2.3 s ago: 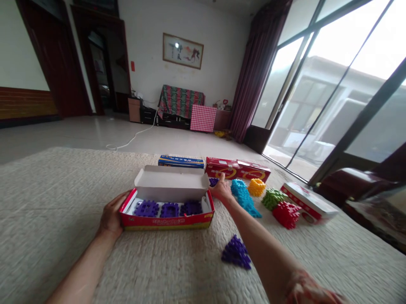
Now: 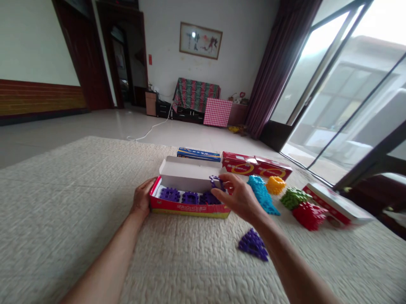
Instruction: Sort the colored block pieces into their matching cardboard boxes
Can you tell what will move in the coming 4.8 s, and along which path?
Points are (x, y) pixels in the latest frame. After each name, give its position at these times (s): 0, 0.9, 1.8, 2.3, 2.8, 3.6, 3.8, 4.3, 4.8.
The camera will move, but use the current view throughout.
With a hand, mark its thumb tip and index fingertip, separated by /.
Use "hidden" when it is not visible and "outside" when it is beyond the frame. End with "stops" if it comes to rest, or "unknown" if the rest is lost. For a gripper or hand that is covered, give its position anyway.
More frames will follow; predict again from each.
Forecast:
purple square block piece: (217, 183) (193, 196) stops
purple square block piece: hidden (243, 197) (241, 184) (216, 192) (212, 195) stops
solid purple square block piece: hidden hidden (243, 200) (243, 200) (243, 200) (249, 191) (234, 185) (171, 191) (170, 196)
right hand: (214, 190)/(218, 179) (253, 190)/(249, 184) (241, 192)/(238, 178) (222, 198)/(215, 185) (255, 199)/(244, 187) (252, 198)/(246, 188) (236, 192)/(232, 179) (172, 196)/(167, 186) (204, 187)/(196, 183)

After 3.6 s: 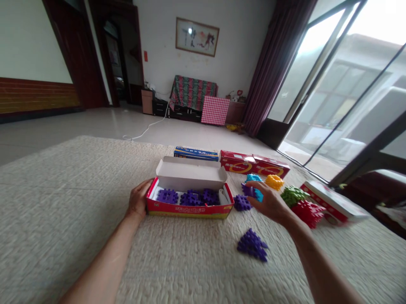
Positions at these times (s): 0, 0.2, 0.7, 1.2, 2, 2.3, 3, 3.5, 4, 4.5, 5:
purple square block piece: (211, 195) (211, 195) (209, 195) (207, 195) (199, 199) (201, 198) (210, 196) (210, 196) (210, 196) (210, 196) hidden
solid purple square block piece: (248, 191) (233, 185) (168, 192) (167, 197) stops
purple square block piece: (242, 201) (242, 201) (242, 201) (242, 201) (242, 201) (242, 201) (242, 201) (242, 201) (242, 203) (242, 202) (212, 189)
right hand: (251, 197)/(245, 187) (235, 192)/(230, 179) (169, 197)/(163, 187) (202, 187)/(194, 183) (196, 202)/(190, 195) (198, 204)/(191, 192) (192, 191)/(193, 184) (247, 194)/(242, 187) (250, 209)/(239, 198) (248, 208)/(239, 198) (215, 197)/(210, 182)

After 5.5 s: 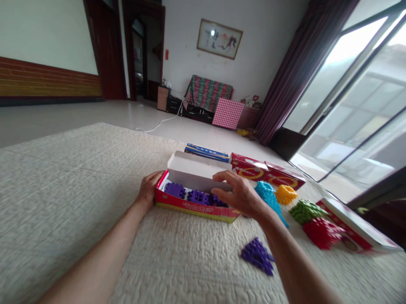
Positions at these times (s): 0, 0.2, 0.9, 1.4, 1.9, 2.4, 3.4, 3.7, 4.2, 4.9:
solid purple square block piece: hidden (251, 209) (250, 209) (249, 191) (220, 197) stops
solid purple square block piece: hidden hidden hidden (252, 213) (252, 213) (249, 208) (254, 195) (211, 186) (202, 197) (202, 197)
right hand: (216, 190)/(214, 182) (253, 195)/(247, 189) (259, 216)/(243, 204) (253, 198)/(248, 182) (234, 194)/(229, 182) (255, 217)/(244, 203) (254, 202)/(251, 187) (214, 196)/(209, 181) (244, 189)/(239, 181) (253, 216)/(242, 206)

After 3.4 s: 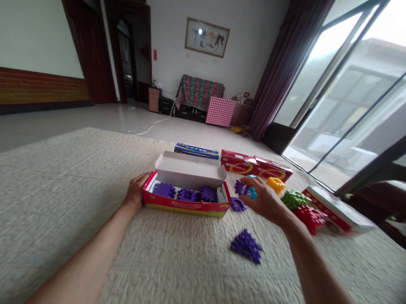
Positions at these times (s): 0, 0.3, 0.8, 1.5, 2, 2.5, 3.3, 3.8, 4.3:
solid purple square block piece: (242, 188) (198, 183) (191, 194) stops
purple square ring block piece: (238, 204) (238, 204) (238, 204) (238, 203) (213, 179) (164, 187) stops
purple square block piece: hidden hidden hidden hidden (233, 206) (233, 206) (237, 205) (237, 206) (242, 199)
right hand: (242, 195)/(239, 181) (201, 192)/(196, 178) (229, 183)/(224, 176) (243, 209)/(233, 200) (215, 189)/(211, 173) (166, 187)/(164, 174) (246, 215)/(236, 198) (240, 211)/(233, 200) (242, 203)/(243, 193)

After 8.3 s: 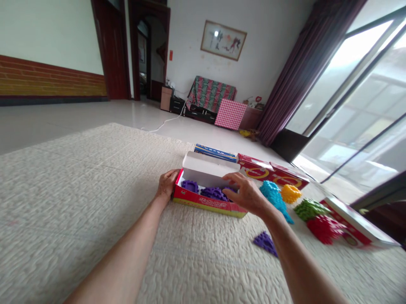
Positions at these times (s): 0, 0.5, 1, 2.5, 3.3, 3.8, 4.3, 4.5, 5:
purple triangular block piece: (265, 241) (265, 241) (267, 243) (232, 194) (232, 194) hidden hidden hidden hidden
purple triangular block piece: hidden hidden hidden (270, 241) (268, 240) (225, 189) (219, 192) stops
right hand: (227, 190)/(223, 181) (273, 248)/(264, 226) (274, 253)/(264, 238) (253, 195)/(251, 187) (269, 243)/(263, 236) (226, 191)/(222, 185) (231, 185)/(228, 177) (251, 174)/(252, 169) (257, 170)/(248, 173)

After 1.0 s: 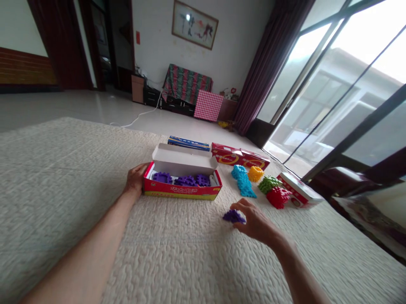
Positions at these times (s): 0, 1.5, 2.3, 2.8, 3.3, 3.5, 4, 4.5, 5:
purple triangular block piece: (234, 216) (203, 179) (203, 179) hidden hidden hidden hidden hidden hidden
purple triangular block piece: hidden (233, 213) (234, 213) (195, 175) (192, 180) (192, 180) (192, 180) hidden hidden
left hand: (152, 165)/(153, 165) (151, 165)/(154, 164) (152, 164)/(154, 165) (151, 166)/(154, 165) (150, 164)/(154, 164) (147, 159)/(153, 161) (147, 157)/(152, 157) (151, 161)/(152, 158) (151, 164)/(153, 160)
right hand: (238, 223)/(231, 213) (220, 177)/(219, 170) (235, 216)/(231, 211) (195, 177)/(191, 171) (200, 171)/(197, 164) (218, 159)/(220, 155) (223, 155)/(217, 159) (221, 163)/(218, 161) (221, 174)/(217, 168)

